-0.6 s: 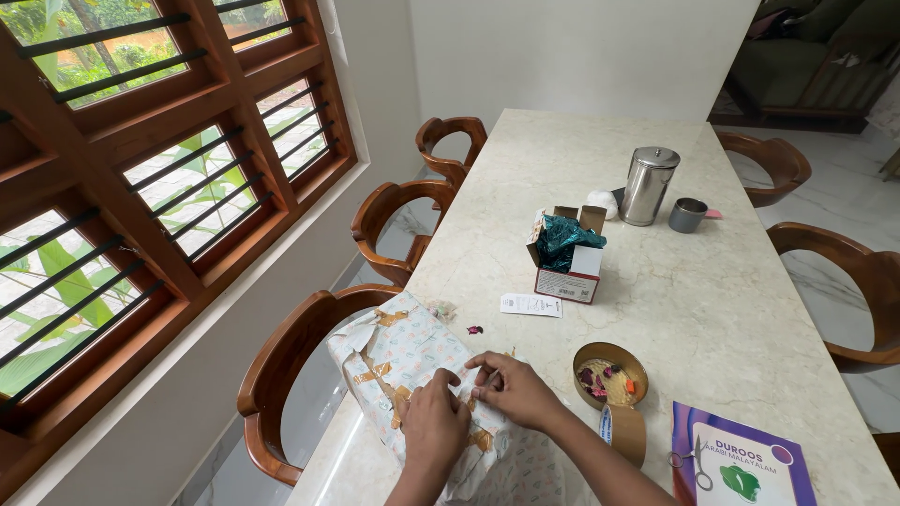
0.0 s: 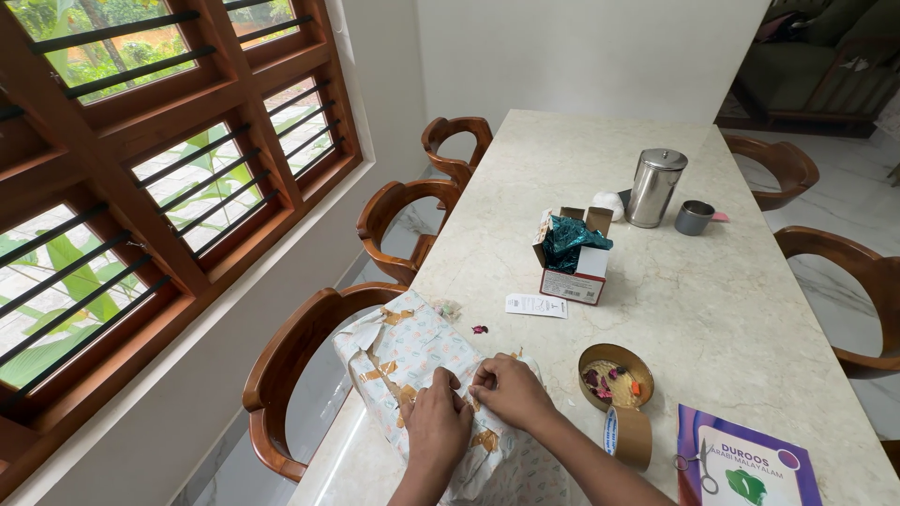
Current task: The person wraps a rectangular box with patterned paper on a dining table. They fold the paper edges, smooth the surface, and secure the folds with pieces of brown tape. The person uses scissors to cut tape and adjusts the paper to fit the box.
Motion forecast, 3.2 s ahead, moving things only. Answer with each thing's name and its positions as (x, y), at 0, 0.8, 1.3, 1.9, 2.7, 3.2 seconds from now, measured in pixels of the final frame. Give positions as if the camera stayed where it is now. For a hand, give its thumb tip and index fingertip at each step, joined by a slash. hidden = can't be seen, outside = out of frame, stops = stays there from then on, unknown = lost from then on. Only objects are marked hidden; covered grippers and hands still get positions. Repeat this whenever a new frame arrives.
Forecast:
box wrapped in patterned paper: (422, 377) (421, 376) (427, 390) (419, 396) (428, 410) (402, 423)
left hand: (464, 407)/(455, 388) (463, 408)/(451, 385) (427, 392)/(413, 379) (409, 410)/(390, 418) (368, 458)/(385, 441) (370, 488)/(375, 478)
right hand: (471, 392)/(481, 389) (481, 400)/(469, 398) (506, 374)/(495, 362) (493, 395)/(500, 388) outside/(429, 444) outside/(437, 430)

